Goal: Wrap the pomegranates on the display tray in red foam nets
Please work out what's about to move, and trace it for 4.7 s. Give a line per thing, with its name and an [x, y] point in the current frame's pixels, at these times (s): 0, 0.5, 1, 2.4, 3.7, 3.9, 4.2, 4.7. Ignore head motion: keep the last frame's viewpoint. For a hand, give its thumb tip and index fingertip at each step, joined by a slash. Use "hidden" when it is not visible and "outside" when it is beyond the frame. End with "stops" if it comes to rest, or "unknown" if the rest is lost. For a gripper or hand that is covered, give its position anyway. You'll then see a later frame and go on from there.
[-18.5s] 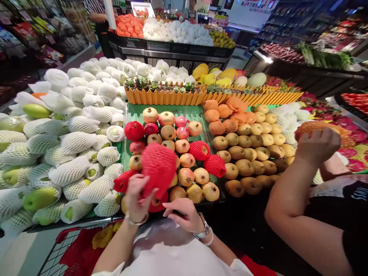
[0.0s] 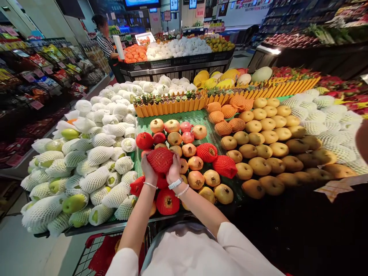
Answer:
red foam net: hidden hidden hidden outside [177, 193] [188, 181] [187, 180] [174, 187]
left hand: [146, 153]/[151, 155] [144, 149]/[150, 151] [148, 152]/[152, 154] [94, 235]/[95, 231] [158, 189]/[161, 189] [165, 187]/[171, 189] [173, 186]/[175, 186] [166, 187]/[166, 183]
right hand: [174, 156]/[172, 154] [165, 153]/[167, 148] [169, 165]/[170, 155] [183, 176]/[182, 171] [187, 190]/[184, 187] unknown

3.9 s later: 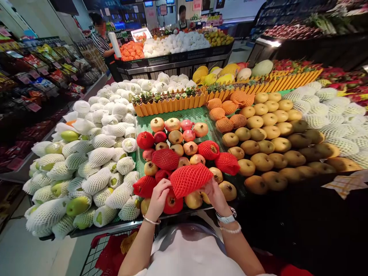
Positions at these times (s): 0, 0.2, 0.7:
red foam net: [190, 179] [190, 178] [177, 186]
left hand: [168, 187]/[174, 188] [176, 185]/[178, 185] [169, 187]/[168, 183]

